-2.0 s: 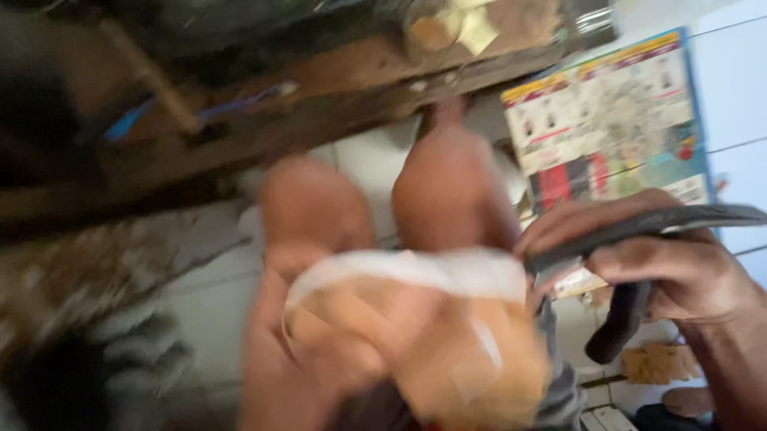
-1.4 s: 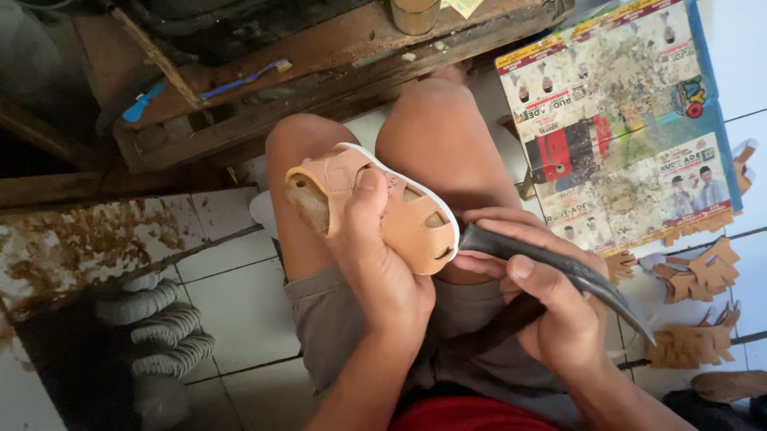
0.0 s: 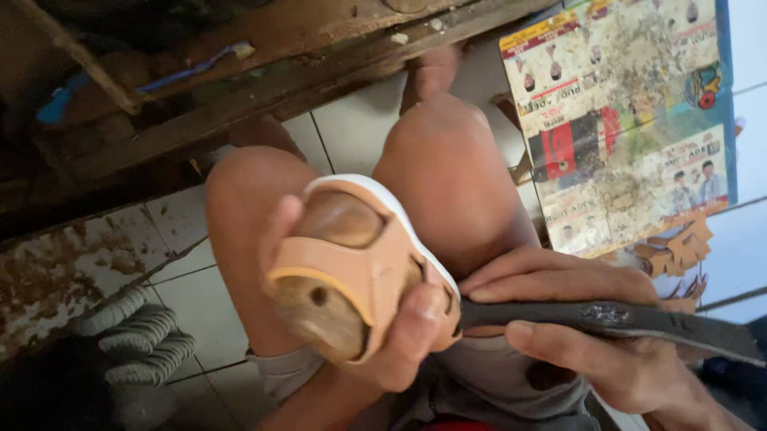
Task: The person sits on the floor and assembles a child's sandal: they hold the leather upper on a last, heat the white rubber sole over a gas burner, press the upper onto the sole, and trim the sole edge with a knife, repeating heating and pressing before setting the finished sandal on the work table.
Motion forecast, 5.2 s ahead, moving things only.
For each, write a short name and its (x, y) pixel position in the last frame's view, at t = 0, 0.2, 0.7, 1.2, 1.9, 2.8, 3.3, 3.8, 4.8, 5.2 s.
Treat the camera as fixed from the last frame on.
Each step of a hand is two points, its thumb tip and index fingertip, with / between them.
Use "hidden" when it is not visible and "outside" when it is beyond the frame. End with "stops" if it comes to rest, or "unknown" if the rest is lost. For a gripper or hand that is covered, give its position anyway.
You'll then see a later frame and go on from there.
tan child's sandal with white sole on a wooden last: (366, 269) (366, 268) (380, 280) (398, 326) (378, 303) (392, 312) (393, 307) (393, 301) (510, 329) (509, 391)
black cobbler's hammer: (593, 326) (579, 304) (588, 290) (616, 351) (560, 301) (579, 294) (557, 283) (572, 268) (731, 296) (731, 296)
left hand: (430, 291)/(393, 272) (431, 285)/(427, 305) (428, 310)/(332, 215) (372, 366)/(361, 221) (358, 307)/(371, 222) (374, 304)/(390, 214) (390, 323)/(394, 232) (426, 339)/(418, 241) outside/(503, 233) outside/(543, 337)
right hand: (521, 330)/(483, 298) (535, 322)/(486, 297) (525, 313)/(481, 282) (567, 355)/(505, 318) (494, 326)/(465, 292) (502, 327)/(468, 301) (508, 306)/(476, 276) (496, 303)/(467, 268) (506, 372)/(565, 311) outside/(504, 275)

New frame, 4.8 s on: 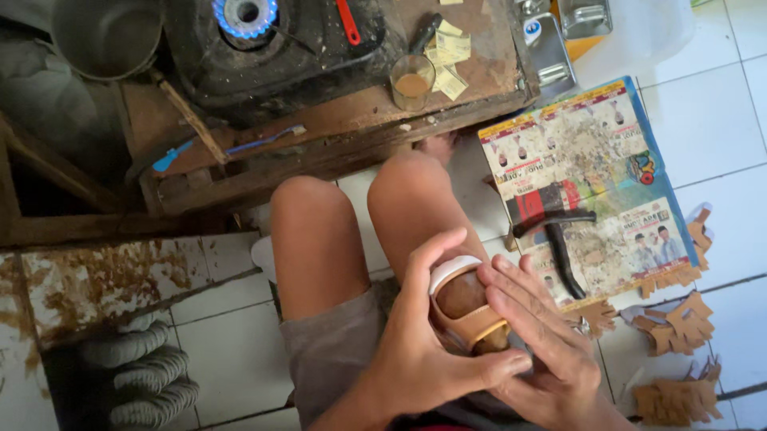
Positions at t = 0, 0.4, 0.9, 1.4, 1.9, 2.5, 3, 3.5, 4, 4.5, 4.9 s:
tan child's sandal with white sole on a wooden last: (467, 306) (468, 358) (476, 370) (485, 293) (492, 210) (501, 211) (493, 378) (399, 311) (402, 296) (421, 324) (451, 332)
left hand: (516, 368)/(462, 241) (501, 421)/(488, 309) (513, 427)/(484, 323) (416, 253)/(438, 220) (499, 230)/(490, 172) (509, 241)/(493, 185) (470, 408)/(511, 282) (385, 339)/(349, 238) (379, 321)/(364, 223) (446, 334)/(381, 265) (481, 358)/(411, 306)
right hand: (474, 361)/(498, 284) (474, 424)/(471, 282) (488, 426)/(470, 301) (469, 364)/(501, 323) (513, 228)/(533, 132) (502, 226)/(495, 168) (514, 326)/(472, 262) (472, 322)/(422, 273) (480, 303)/(428, 254) (478, 420)/(441, 282) (500, 411)/(462, 296)

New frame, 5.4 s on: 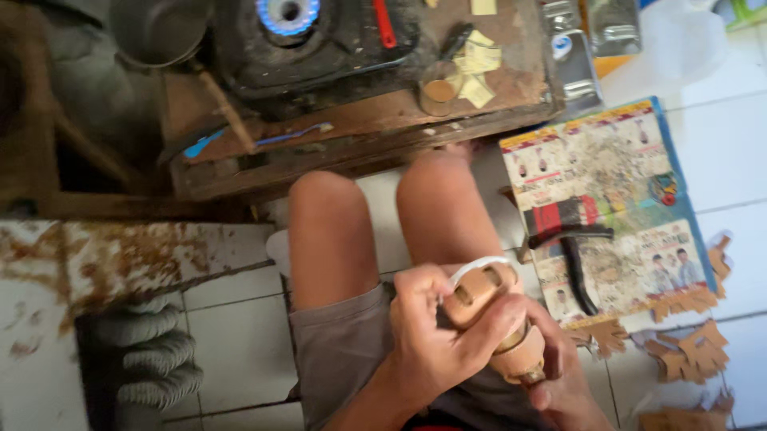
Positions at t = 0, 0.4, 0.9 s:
tan child's sandal with white sole on a wooden last: (494, 314) (656, 248) (667, 258)
left hand: (519, 308)/(452, 278) (525, 312)/(501, 247) (518, 308)/(517, 274)
right hand: (543, 397)/(505, 292) (693, 249)/(671, 243) (684, 271)/(734, 270)

